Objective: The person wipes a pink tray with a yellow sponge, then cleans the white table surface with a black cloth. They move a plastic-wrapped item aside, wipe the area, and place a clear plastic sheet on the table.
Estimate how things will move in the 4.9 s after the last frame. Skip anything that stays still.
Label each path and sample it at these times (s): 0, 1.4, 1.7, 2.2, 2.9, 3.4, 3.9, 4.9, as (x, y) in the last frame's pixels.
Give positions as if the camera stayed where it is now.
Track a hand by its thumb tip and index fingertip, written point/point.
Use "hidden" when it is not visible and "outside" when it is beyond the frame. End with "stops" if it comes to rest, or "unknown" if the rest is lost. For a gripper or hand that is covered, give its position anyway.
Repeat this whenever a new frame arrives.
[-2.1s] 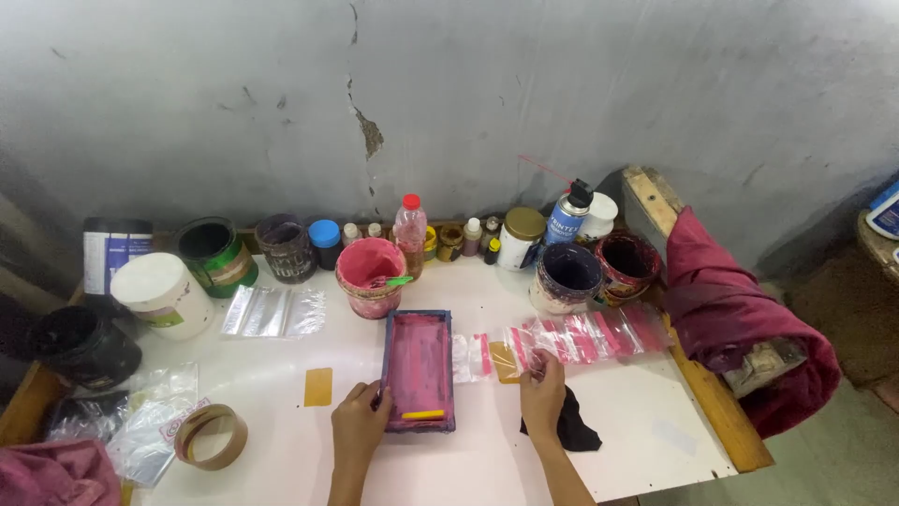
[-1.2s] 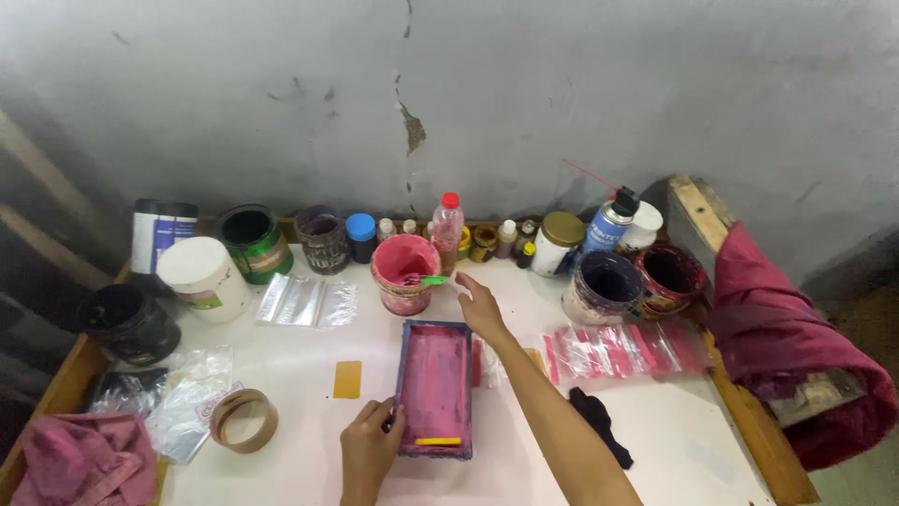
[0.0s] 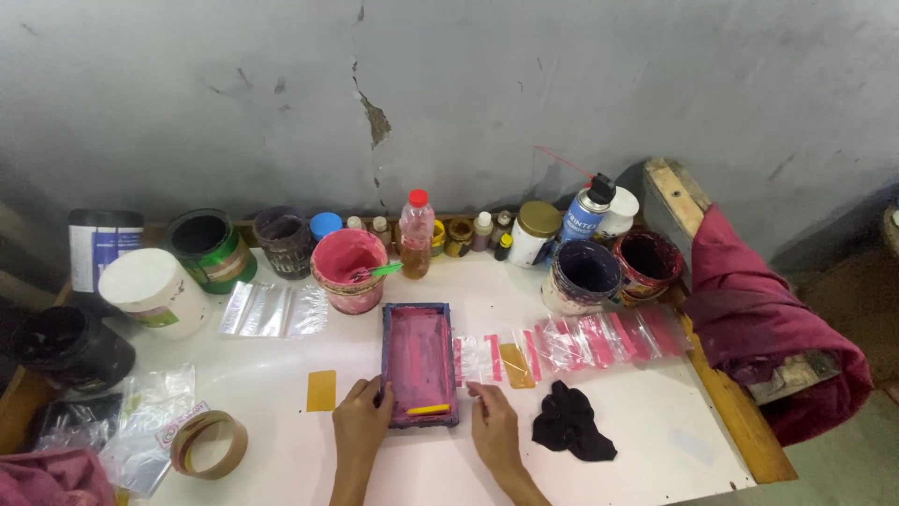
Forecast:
yellow squeegee sponge: (427, 409) (420, 411) (420, 401) (418, 343) (414, 359) (412, 371) (414, 325) (419, 352)
left hand: (387, 387)/(383, 378) (431, 414)/(376, 386) (456, 417)/(374, 385) (463, 420)/(373, 385) stops
right hand: (476, 402)/(467, 383) (425, 413)/(421, 412) (423, 403)/(436, 413) (422, 344)/(420, 340) (423, 359)/(421, 358) (427, 375)/(416, 372) (425, 323)/(412, 320) (432, 355)/(435, 372)

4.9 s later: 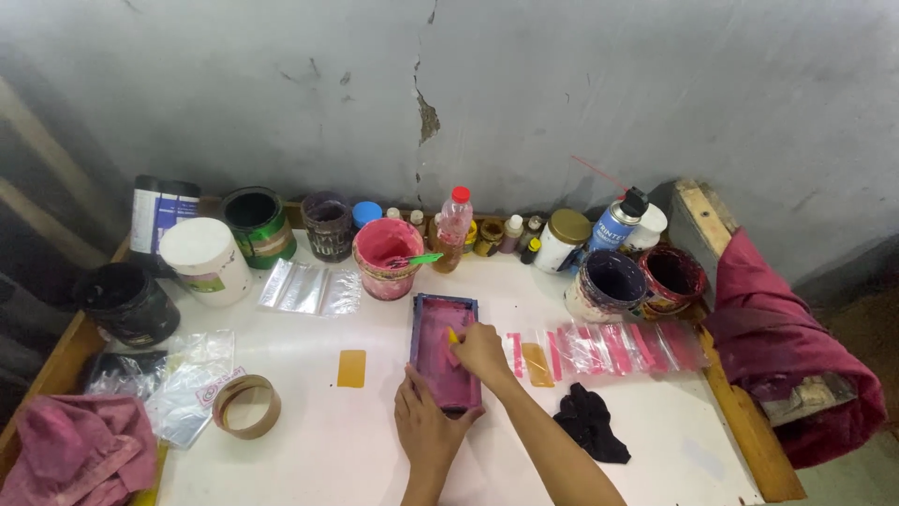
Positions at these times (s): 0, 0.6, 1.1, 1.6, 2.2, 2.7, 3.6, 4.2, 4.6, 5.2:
yellow squeegee sponge: (454, 337) (450, 323) (443, 321) (436, 315) (440, 361) (441, 385) (439, 314) (435, 382) (444, 311) (448, 360)
left hand: (484, 411)/(407, 367) (487, 411)/(403, 369) (486, 410)/(406, 369) (484, 413)/(405, 370) (484, 411)/(405, 371) (459, 421)/(412, 360) (413, 364)/(418, 336) (415, 363)/(418, 337) (413, 366)/(424, 346) (416, 364)/(424, 343)
right hand: (458, 345)/(461, 361) (454, 325)/(462, 330) (445, 319)/(453, 329) (434, 314)/(448, 327) (450, 368)/(437, 362) (453, 390)/(441, 382) (442, 318)/(434, 312) (451, 386)/(432, 377) (451, 317)/(446, 318) (458, 370)/(446, 361)

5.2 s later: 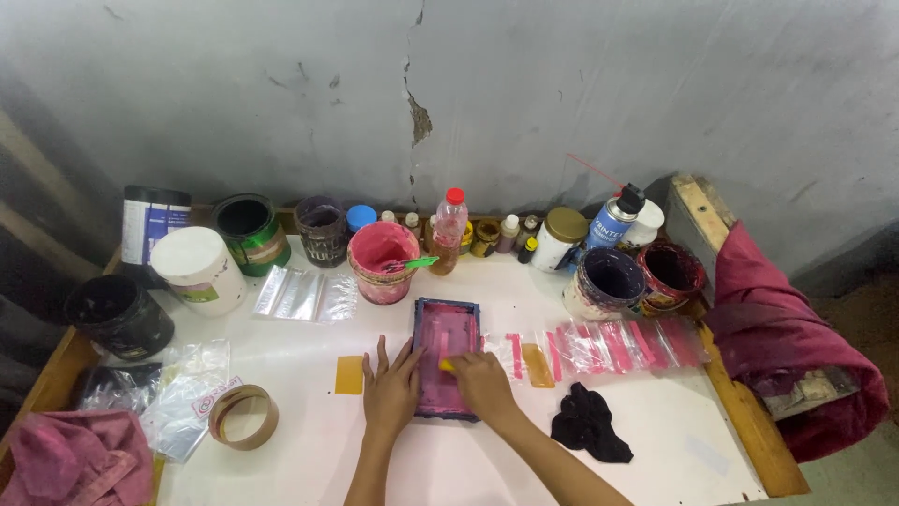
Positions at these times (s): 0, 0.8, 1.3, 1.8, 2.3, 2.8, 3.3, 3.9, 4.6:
pink screen tray with blue frame: (445, 358) (443, 359) (445, 360) (444, 360) (444, 359) (445, 358) (443, 357) (389, 374) (235, 413)
yellow squeegee sponge: (448, 364) (432, 349) (422, 358) (437, 337) (437, 408) (238, 476) stops
clear plastic bag strip with pink stripes: (510, 356) (510, 356) (510, 356) (510, 356) (510, 356) (510, 356) (514, 360) (492, 360) (492, 360)
left hand: (416, 369)/(424, 346) (407, 370)/(412, 341) (409, 367)/(413, 343) (411, 367)/(413, 341) (410, 364)/(404, 354) (420, 370)/(411, 367) (415, 369)/(404, 363) (350, 393)/(343, 384) (195, 451)/(180, 446)
right hand: (458, 373)/(446, 364) (442, 360)/(439, 352) (429, 361)/(437, 372) (441, 335)/(444, 339) (443, 409)/(438, 400) (491, 397)/(496, 376) (490, 397)/(493, 374) (457, 412)/(457, 381) (288, 463)/(293, 419)

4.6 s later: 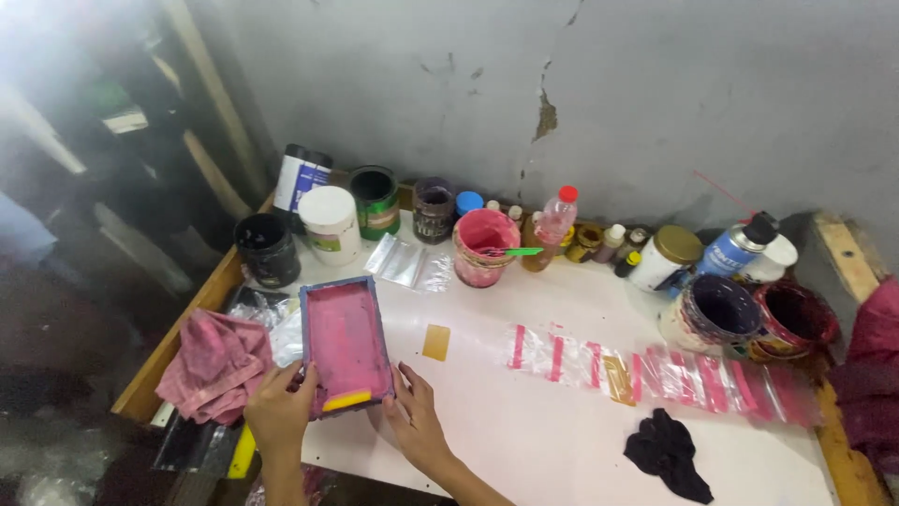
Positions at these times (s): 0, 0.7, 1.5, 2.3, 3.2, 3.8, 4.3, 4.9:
pink screen tray with blue frame: (346, 346) (372, 322) stops
clear plastic bag strip with pink stripes: (572, 363) (572, 363) (576, 360) (557, 356) (547, 365) (639, 358) (725, 387) (718, 387)
left hand: (309, 369)/(299, 362) (327, 372)/(323, 374) (500, 352)/(497, 351) (477, 344)/(486, 332) (461, 358)/(476, 343) (541, 362)/(548, 340) (643, 386)/(645, 357) (627, 384)/(630, 355)
right hand: (386, 397)/(390, 364) (454, 387)/(458, 363) (656, 408)/(656, 396) (632, 406)/(642, 391) (619, 384)/(619, 388) (724, 389)/(725, 371) (815, 441)/(814, 400) (793, 427)/(799, 392)

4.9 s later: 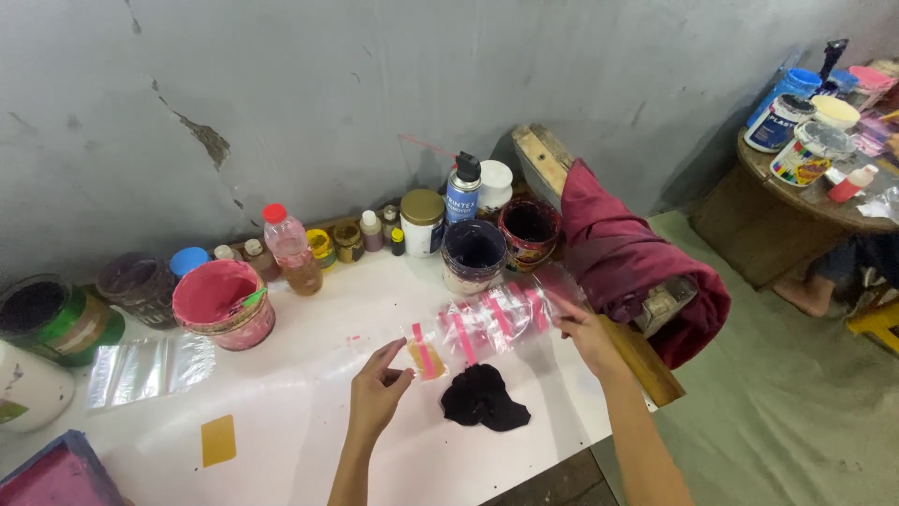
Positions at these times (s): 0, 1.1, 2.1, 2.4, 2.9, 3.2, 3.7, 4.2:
clear plastic bag strip with pink stripes: (482, 327) (505, 310) stops
black cloth: (483, 399) (483, 399) (483, 399) (459, 392) (358, 349) (286, 381) (309, 339) (329, 371)
left hand: (409, 372)/(405, 340) (456, 346)/(445, 315) (468, 374)/(456, 359) (439, 412)/(432, 409) (313, 398)/(303, 392) (273, 408)/(268, 399) (255, 414)/(250, 407) (257, 416)/(252, 408)
right hand: (552, 322)/(546, 291) (563, 289)/(564, 264) (560, 326)/(546, 299) (464, 416)/(454, 389) (363, 358)/(358, 336) (302, 399)/(289, 384) (322, 356)/(312, 334) (338, 379)/(338, 354)

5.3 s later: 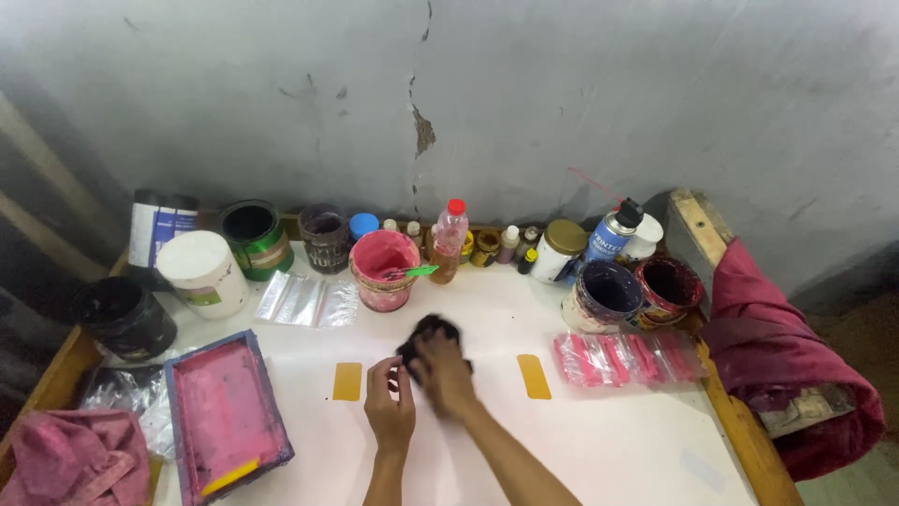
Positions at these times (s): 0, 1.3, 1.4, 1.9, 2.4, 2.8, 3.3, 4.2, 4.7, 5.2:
black cloth: (431, 347) (462, 209) (478, 221) (512, 339) (514, 341) (540, 328) (467, 222) (482, 207) (473, 359) (460, 377)
clear bottle with red cap: (448, 240) (450, 248) (459, 251) (469, 315) (476, 315) (489, 307) (456, 261) (441, 236) stops
right hand: (419, 361)/(420, 340) (454, 219)/(459, 202) (474, 226)/(479, 211) (527, 320)/(522, 314) (529, 323)/(521, 319) (557, 309)/(554, 311) (459, 232)/(469, 218) (479, 211)/(487, 207) (450, 376)/(443, 361) (435, 404)/(426, 377)

